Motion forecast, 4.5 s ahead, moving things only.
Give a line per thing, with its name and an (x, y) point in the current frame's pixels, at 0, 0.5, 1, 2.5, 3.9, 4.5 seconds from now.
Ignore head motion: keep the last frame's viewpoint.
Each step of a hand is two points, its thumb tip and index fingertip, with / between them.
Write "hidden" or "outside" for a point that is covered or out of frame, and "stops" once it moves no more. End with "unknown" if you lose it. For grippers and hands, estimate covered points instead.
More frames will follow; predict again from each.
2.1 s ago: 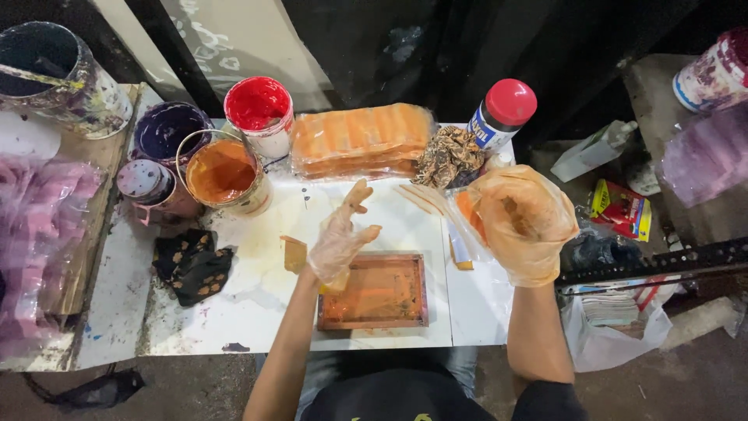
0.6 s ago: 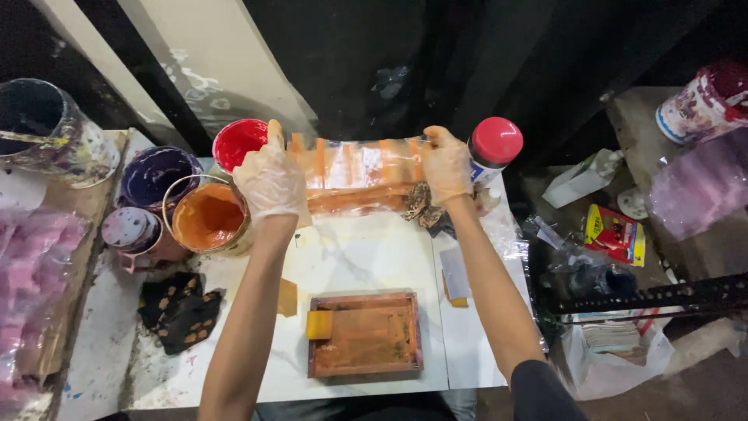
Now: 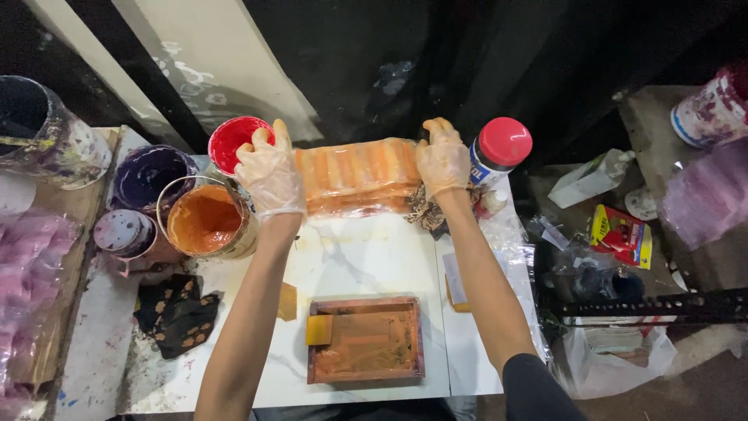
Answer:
brown patterned rag: (423, 205) (423, 205) (423, 205) (423, 205) (292, 234) (328, 242)
left hand: (276, 149)/(282, 123) (346, 174)/(337, 159) (351, 157)/(337, 134) (374, 222)/(377, 223) (262, 206)/(279, 210) (285, 217)/(298, 221)
right hand: (422, 141)/(425, 125) (356, 170)/(364, 153) (357, 156)/(359, 141) (379, 179)/(387, 189) (300, 228)/(297, 215) (329, 236)/(330, 236)

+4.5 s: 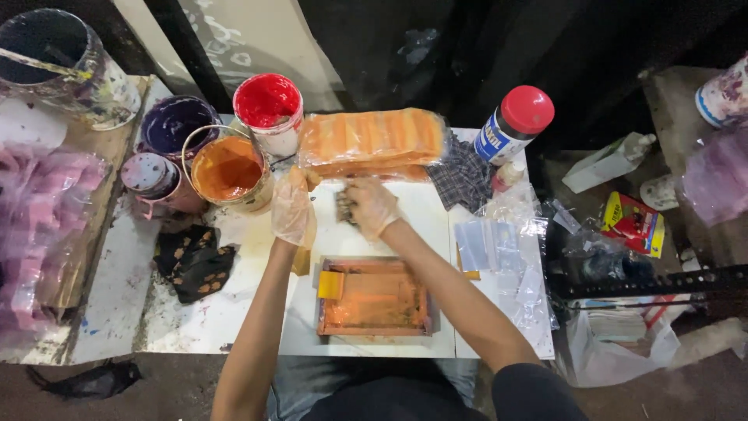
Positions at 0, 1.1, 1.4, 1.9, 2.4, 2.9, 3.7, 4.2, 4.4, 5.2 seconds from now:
brown patterned rag: (348, 205) (321, 209) (395, 198) (322, 205) (356, 205) (406, 212) (407, 245) (316, 238) (310, 237) (308, 217)
left hand: (308, 178)/(319, 183) (289, 180)/(312, 195) (294, 175)/(314, 192) (292, 178)/(313, 191) (312, 182)/(322, 196) (329, 178)/(343, 198) (360, 255)/(357, 226) (307, 206)/(322, 196) (298, 206)/(311, 196) (279, 221)/(283, 212)
right hand: (348, 202)/(348, 202) (319, 204)/(320, 202) (397, 194)/(396, 202) (322, 202)/(324, 205) (355, 205)/(348, 203) (404, 204)/(404, 202) (407, 252)/(405, 250) (312, 247)/(317, 246) (310, 245)/(315, 245) (309, 220)/(309, 220)

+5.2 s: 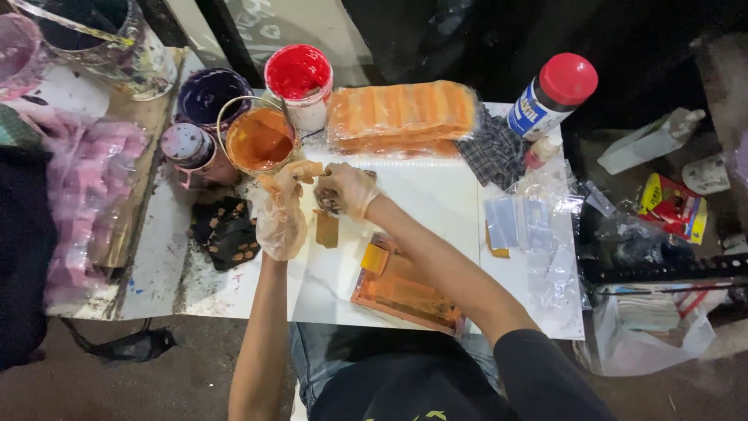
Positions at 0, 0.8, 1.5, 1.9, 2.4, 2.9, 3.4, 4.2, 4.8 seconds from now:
brown patterned rag: (331, 194) (329, 211) (332, 199) (424, 183) (459, 192) (462, 205) (499, 151) (502, 126) (501, 128)
left hand: (304, 196)/(307, 188) (296, 204)/(293, 199) (289, 194)/(291, 196) (335, 184)/(338, 178) (408, 187)/(414, 172) (479, 203)/(498, 174) (506, 146)/(511, 126) (525, 146)/(521, 154) (516, 173)/(507, 187)
right hand: (332, 197)/(332, 197) (320, 220)/(313, 215) (328, 209)/(320, 208) (422, 187)/(411, 181) (477, 184)/(474, 165) (477, 180)/(465, 177) (516, 200)/(496, 202) (586, 207)/(564, 194) (482, 191)/(484, 183)

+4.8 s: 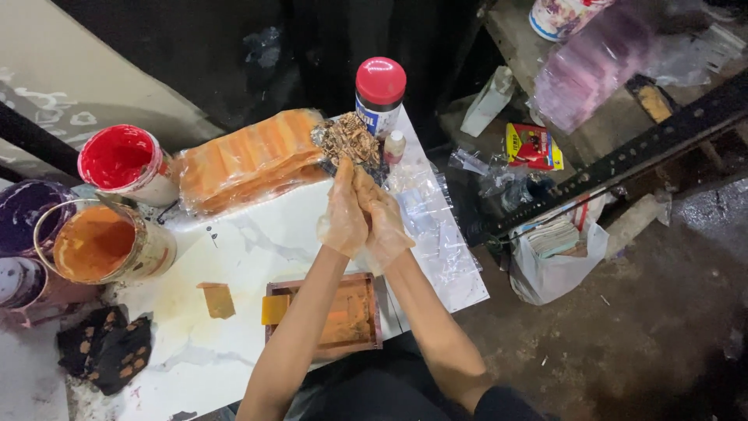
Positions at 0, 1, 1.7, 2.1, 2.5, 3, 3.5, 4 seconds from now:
clear plastic sheet: (423, 222) (426, 209) (423, 212) (427, 204) (434, 202) (438, 199) (437, 212) (420, 210)
left hand: (371, 179)/(369, 193) (388, 187)/(390, 187) (396, 207)/(390, 204) (398, 197)/(401, 185) (406, 170)/(401, 159) (426, 180)/(425, 185) (369, 159)/(403, 167) (371, 167)/(368, 170)
right hand: (360, 199)/(359, 192) (457, 185)/(461, 184) (453, 199)/(454, 192) (456, 188)/(458, 175) (464, 182)/(463, 172) (450, 199)/(451, 184) (467, 199)/(463, 196) (466, 215)/(466, 198)

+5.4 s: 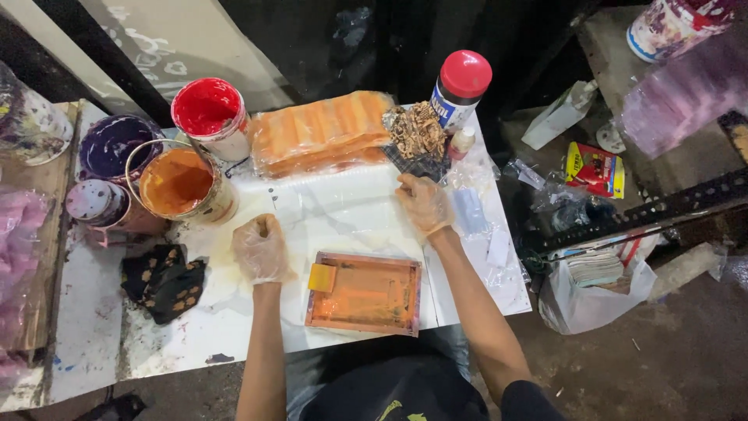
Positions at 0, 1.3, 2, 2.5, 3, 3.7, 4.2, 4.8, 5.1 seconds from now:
clear plastic sheet: (341, 210) (324, 220) (322, 218) (330, 220) (354, 219) (394, 209) (339, 220) stops
left hand: (270, 221)/(274, 226) (262, 221)/(264, 219) (261, 224)/(266, 243) (272, 225)/(270, 232) (264, 226)/(256, 222) (308, 232)/(313, 227) (337, 264)/(332, 267) (384, 207)/(384, 209) (389, 220)/(386, 222)
right hand: (397, 190)/(398, 180) (403, 195)/(401, 179) (398, 193)/(399, 180) (401, 192)/(403, 180) (409, 190)/(407, 182) (385, 214)/(389, 215) (418, 168)/(404, 182) (481, 159)/(423, 113) (486, 144)/(427, 108)

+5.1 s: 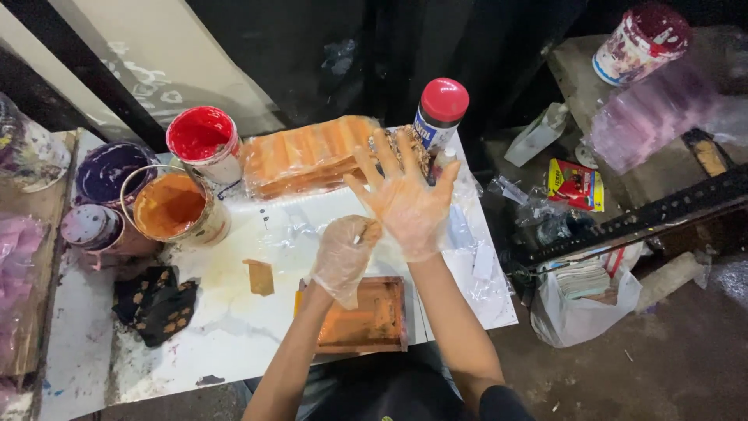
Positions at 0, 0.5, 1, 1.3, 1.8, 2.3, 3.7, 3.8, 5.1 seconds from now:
wooden screen printing frame: (355, 315) (355, 315) (355, 315) (355, 315) (351, 312) (346, 307) (342, 307) (342, 307) (262, 247)
yellow squeegee: (299, 302) (299, 302) (299, 302) (299, 302) (299, 302) (299, 302) (299, 302) (299, 302) (250, 206)
left hand: (378, 234)/(375, 237) (387, 230)/(389, 229) (390, 233)/(391, 233) (372, 260)/(370, 251) (367, 278)/(360, 281) (359, 269)/(350, 270) (253, 256)/(244, 249) (256, 259)/(245, 248) (241, 248)/(235, 260)
right hand: (463, 161)/(408, 129) (458, 155)/(416, 144) (398, 155)/(404, 168) (442, 143)/(425, 167) (440, 149)/(426, 185) (425, 155)/(414, 183) (333, 281)/(327, 277) (335, 279)/(331, 277) (295, 232)/(299, 235)

